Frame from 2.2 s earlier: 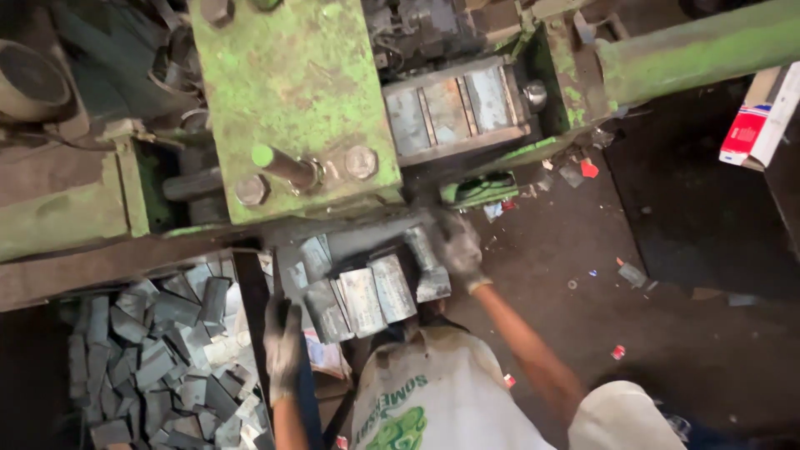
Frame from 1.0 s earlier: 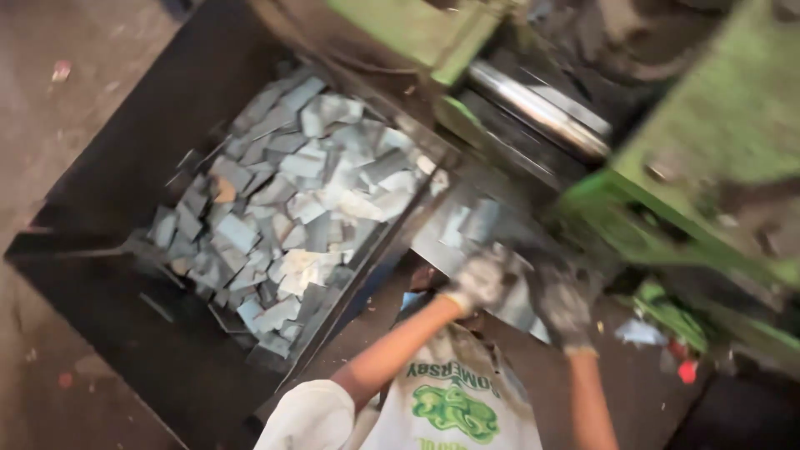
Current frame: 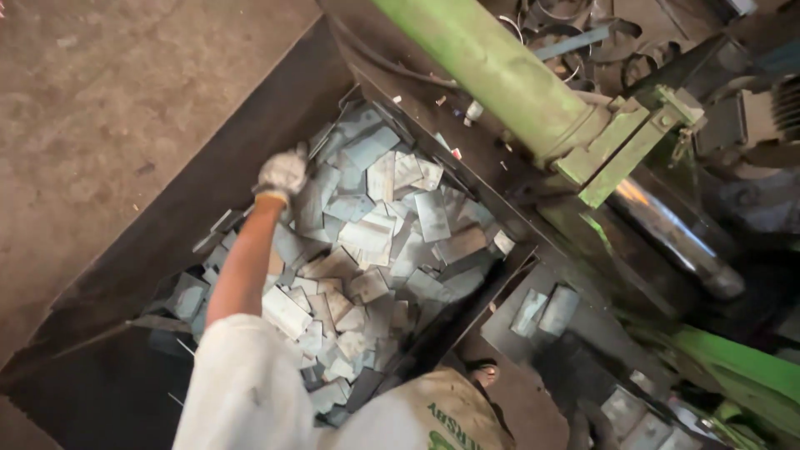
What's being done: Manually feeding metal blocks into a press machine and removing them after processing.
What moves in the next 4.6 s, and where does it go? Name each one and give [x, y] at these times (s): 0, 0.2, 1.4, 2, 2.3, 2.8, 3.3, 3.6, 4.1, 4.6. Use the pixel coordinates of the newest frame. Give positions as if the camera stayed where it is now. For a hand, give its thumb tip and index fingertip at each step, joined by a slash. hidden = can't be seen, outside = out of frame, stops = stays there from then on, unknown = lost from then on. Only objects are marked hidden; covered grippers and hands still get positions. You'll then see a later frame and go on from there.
blue-grey metal plate: hidden hidden [753, 276] [626, 374] [635, 425] [630, 434] stops
rust-stained metal plate: [610, 226] [610, 226] [610, 226] [610, 226] [610, 226] [610, 226] [610, 226] [690, 229] [699, 250] [536, 299]
grey metal plate: hidden hidden [517, 321] [466, 328] [570, 316] [695, 218] stops
grey metal plate: hidden hidden hidden hidden hidden [722, 235] [515, 341] [506, 345] [513, 345] [559, 306]
left hand: [313, 169]/[302, 145] [310, 168]/[304, 153] [509, 286]/[531, 299] [468, 292]/[481, 311] [566, 286]/[573, 290] [691, 194]/[691, 198] [489, 292]/[501, 309] [484, 298]/[499, 322] [490, 300]/[503, 321] [526, 276]/[533, 268]
right hand: [576, 415]/[581, 404] [560, 394]/[563, 381] [689, 279]/[717, 275] [635, 397]/[649, 375] [629, 432]/[640, 424] [628, 372]/[639, 356] [657, 233]/[685, 228] [668, 236]/[696, 227] [701, 277]/[715, 257] [535, 312]/[546, 297]

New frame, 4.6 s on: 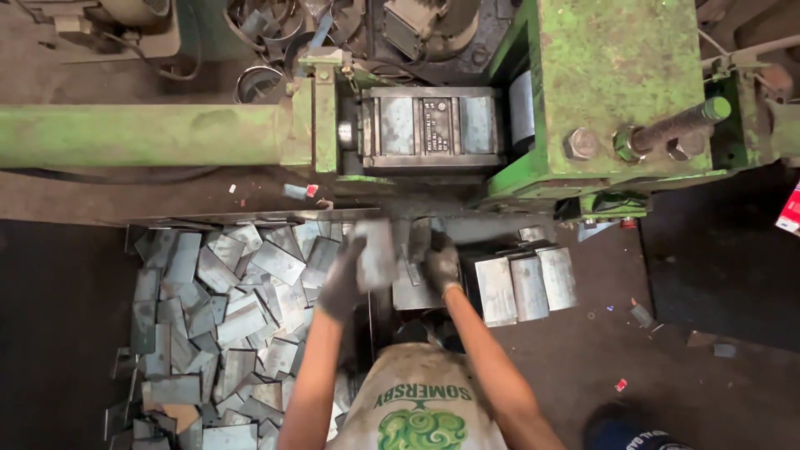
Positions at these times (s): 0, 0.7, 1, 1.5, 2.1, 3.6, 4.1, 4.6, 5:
rust-stained metal plate: [421, 240] [408, 230] stops
blue-grey metal plate: [476, 124] [476, 124] [491, 105] [557, 261] [548, 269] stops
grey metal plate: [375, 254] [446, 105] [453, 113] [453, 113] [453, 113] [453, 113] [453, 113] [453, 113] hidden
grey metal plate: hidden [380, 216] [386, 307] [408, 228] [471, 116] hidden hidden hidden hidden
left hand: [363, 246]/[370, 233] [373, 190]/[386, 186] [373, 286]/[390, 288] [405, 213]/[414, 203] [469, 103]/[464, 100] [233, 287]/[221, 281] [212, 272]/[172, 253] [173, 254]/[161, 255] [321, 332]/[311, 317]
right hand: [428, 250]/[429, 232] [424, 141]/[432, 120] [483, 141]/[483, 121] [560, 264]/[575, 239] [585, 271]/[591, 252] unknown

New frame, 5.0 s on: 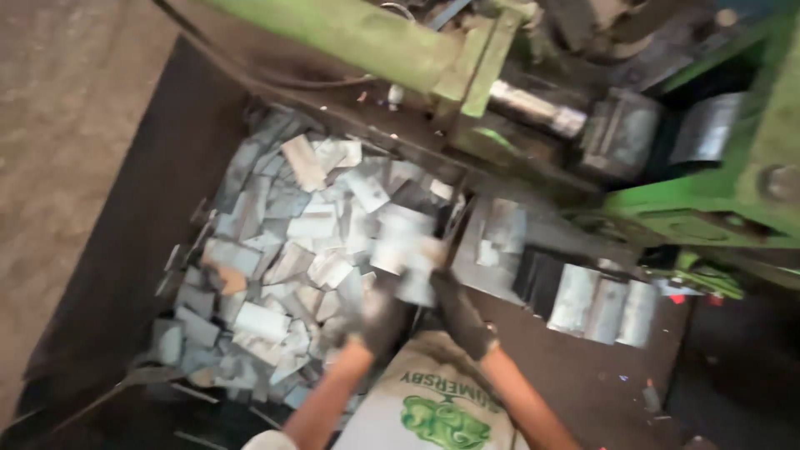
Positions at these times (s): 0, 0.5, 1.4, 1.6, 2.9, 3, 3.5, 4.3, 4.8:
light blue metal plate: [402, 240] [488, 322] [697, 357] [655, 356] [759, 320] outside outside stops
grey metal plate: hidden hidden hidden hidden [676, 309] [689, 317] [477, 334] [636, 299] [734, 188]
left hand: [398, 285]/[397, 268] [370, 204]/[385, 189] [574, 272]/[600, 261] [546, 287]/[573, 282] [687, 293]/[667, 272] [693, 300]/[677, 276] [452, 308]/[458, 300] [607, 287]/[608, 268] [526, 289]/[511, 271]
right hand: [428, 289]/[422, 272] [483, 326]/[493, 303] [617, 323]/[603, 303] [743, 316]/[735, 303] [676, 324]/[677, 306] [729, 285]/[746, 271] [715, 202]/[740, 183] [647, 320]/[640, 300] [727, 207]/[747, 202]

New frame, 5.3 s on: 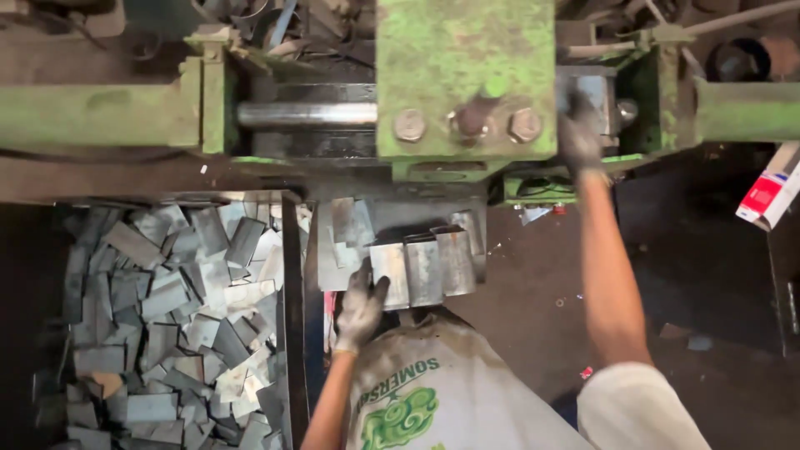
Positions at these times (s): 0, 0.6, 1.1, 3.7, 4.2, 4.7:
left hand: [384, 280]/[367, 258] [385, 286]/[384, 271] [416, 263]/[419, 250] [148, 223]/[115, 206] [171, 212]/[142, 215] [106, 221]/[100, 214]
right hand: [561, 110]/[574, 88] [448, 276]/[445, 258] [534, 170]/[553, 149] unknown

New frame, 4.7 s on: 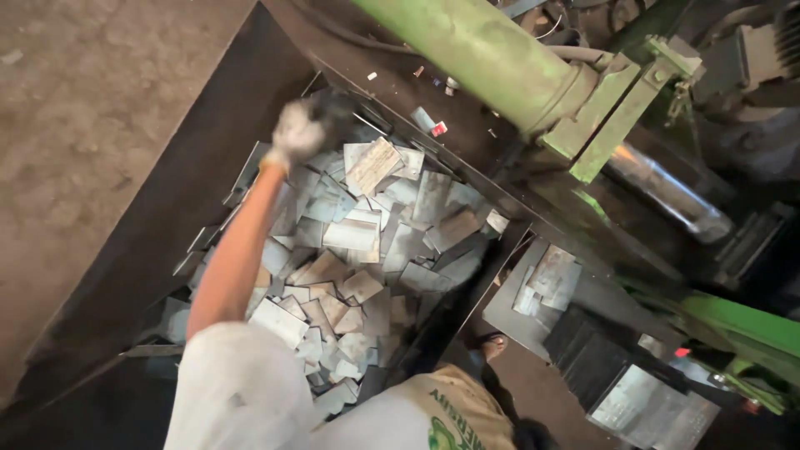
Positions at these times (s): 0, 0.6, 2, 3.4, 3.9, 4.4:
grey metal plate: [619, 175] [619, 175] [619, 175] [619, 175] [630, 223] [671, 406]
grey metal plate: hidden [484, 312] [556, 375] [674, 191] stops
blue-grey metal plate: hidden hidden hidden [576, 215] [454, 352] [635, 253]
left hand: [329, 122]/[323, 107] [322, 146]/[308, 127] [523, 319]/[553, 310] [603, 204]/[596, 189] [463, 329]/[470, 319] [655, 236]/[653, 209]
right hand: [514, 418]/[510, 411] [470, 343]/[472, 334] [668, 235]/[695, 222] [624, 244]/[649, 224] [680, 233]/[711, 204] [641, 412]/[662, 394]

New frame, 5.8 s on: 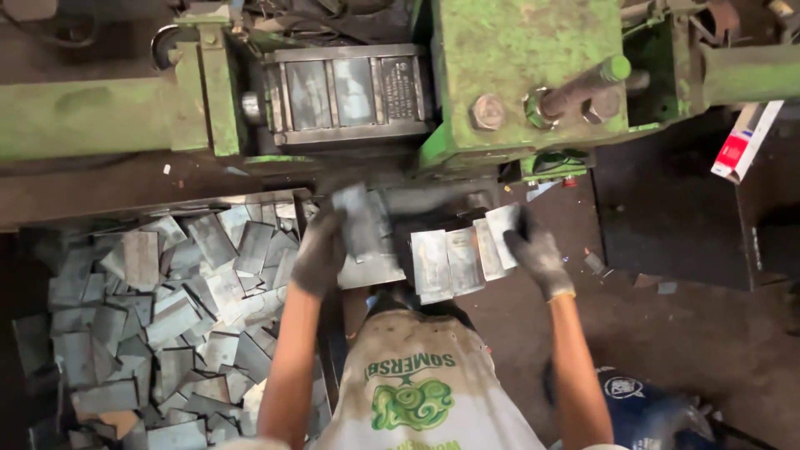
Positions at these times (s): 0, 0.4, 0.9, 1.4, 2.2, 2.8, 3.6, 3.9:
light blue metal plate: [505, 235] [496, 246] [481, 249] [481, 249] [481, 249] hidden hidden hidden
grey metal plate: [359, 222] [409, 88] [388, 95] [388, 95] [388, 95] [372, 71] [344, 182] [402, 221]
left hand: [338, 227]/[348, 218] [398, 66]/[399, 60] [398, 160]/[398, 121] [395, 258]/[381, 239] [412, 259]/[390, 241] [293, 287]/[291, 276] [299, 283]/[297, 270] [305, 279]/[304, 267]
right hand: [506, 233]/[518, 213] [507, 241]/[520, 216] [539, 236]/[538, 221] [539, 202]/[543, 204] [541, 208]/[542, 208] [353, 101]/[370, 71] [361, 215]/[353, 161] [420, 255]/[415, 205]

